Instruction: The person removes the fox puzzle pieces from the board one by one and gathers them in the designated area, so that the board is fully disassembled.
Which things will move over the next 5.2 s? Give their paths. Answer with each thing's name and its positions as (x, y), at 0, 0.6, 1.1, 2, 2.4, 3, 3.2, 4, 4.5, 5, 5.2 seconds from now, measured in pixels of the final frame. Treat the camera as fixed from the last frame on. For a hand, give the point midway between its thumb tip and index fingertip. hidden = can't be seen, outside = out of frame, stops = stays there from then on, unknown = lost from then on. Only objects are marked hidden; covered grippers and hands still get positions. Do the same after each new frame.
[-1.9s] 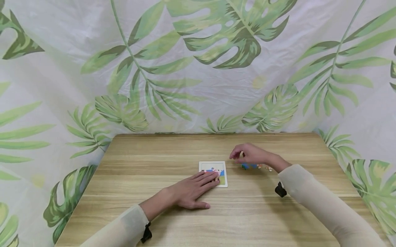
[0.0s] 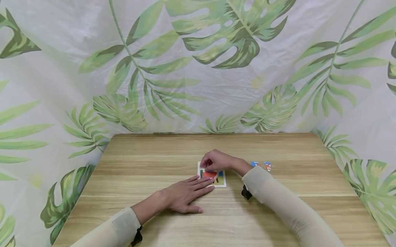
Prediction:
red and dark green puzzle piece: (203, 174) (203, 173) (203, 173) (203, 172) (203, 170) (208, 167) (212, 168) (233, 172) (243, 175) (246, 176) (247, 177)
right hand: (197, 168) (196, 170) (197, 170) (196, 170) (195, 167) (200, 165) (204, 164) (224, 169) (235, 172) (237, 174) (238, 174)

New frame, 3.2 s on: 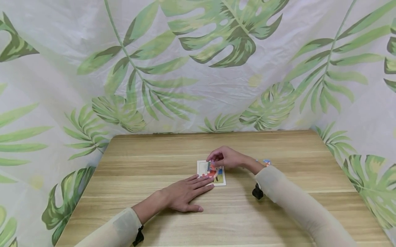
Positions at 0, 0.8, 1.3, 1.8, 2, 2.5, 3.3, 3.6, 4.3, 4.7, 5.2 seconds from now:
red and dark green puzzle piece: (211, 167) (233, 171) (243, 173) (245, 174) stops
right hand: (203, 163) (223, 167) (234, 170) (237, 172) (237, 173) (236, 172) (232, 170) (224, 169) (211, 167) (207, 168) (206, 169)

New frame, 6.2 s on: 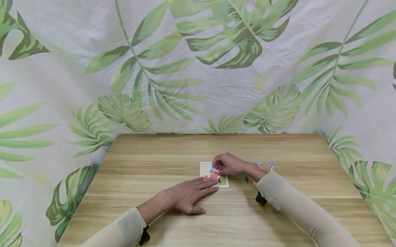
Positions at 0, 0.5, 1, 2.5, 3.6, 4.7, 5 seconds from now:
orange puzzle piece with blue tab: (214, 174) (215, 173) (214, 172) (233, 168) (257, 173) (262, 175) (262, 175)
right hand: (209, 171) (208, 169) (207, 167) (226, 164) (250, 168) (254, 170) (254, 170)

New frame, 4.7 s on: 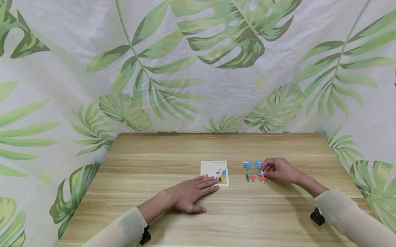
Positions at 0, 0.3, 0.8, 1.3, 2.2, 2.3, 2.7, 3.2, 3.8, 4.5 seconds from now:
right hand: (255, 171) (255, 171) (254, 171) (251, 169) (223, 166) (221, 166) (216, 167) (215, 169) stops

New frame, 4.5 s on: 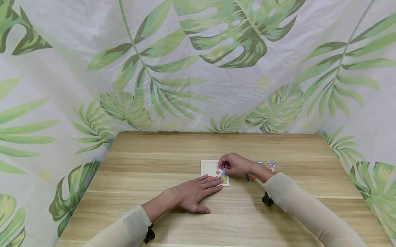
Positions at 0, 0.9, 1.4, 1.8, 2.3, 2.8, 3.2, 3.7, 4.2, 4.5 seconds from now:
white, orange and blue puzzle piece: (222, 172) (221, 171) (223, 167) (231, 169) (243, 169) (255, 171) (263, 173) (270, 175) (274, 176) (275, 177)
right hand: (215, 170) (214, 169) (217, 166) (223, 167) (234, 167) (246, 169) (254, 171) (260, 172) (265, 174) (266, 175)

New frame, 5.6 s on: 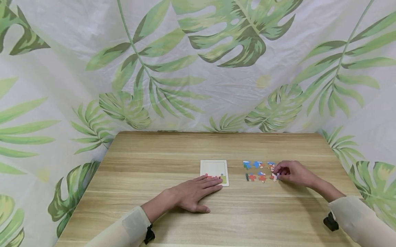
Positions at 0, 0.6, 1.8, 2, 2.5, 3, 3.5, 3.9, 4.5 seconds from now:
right hand: (267, 174) (263, 171) (220, 167) (215, 168) (205, 170) (202, 173) stops

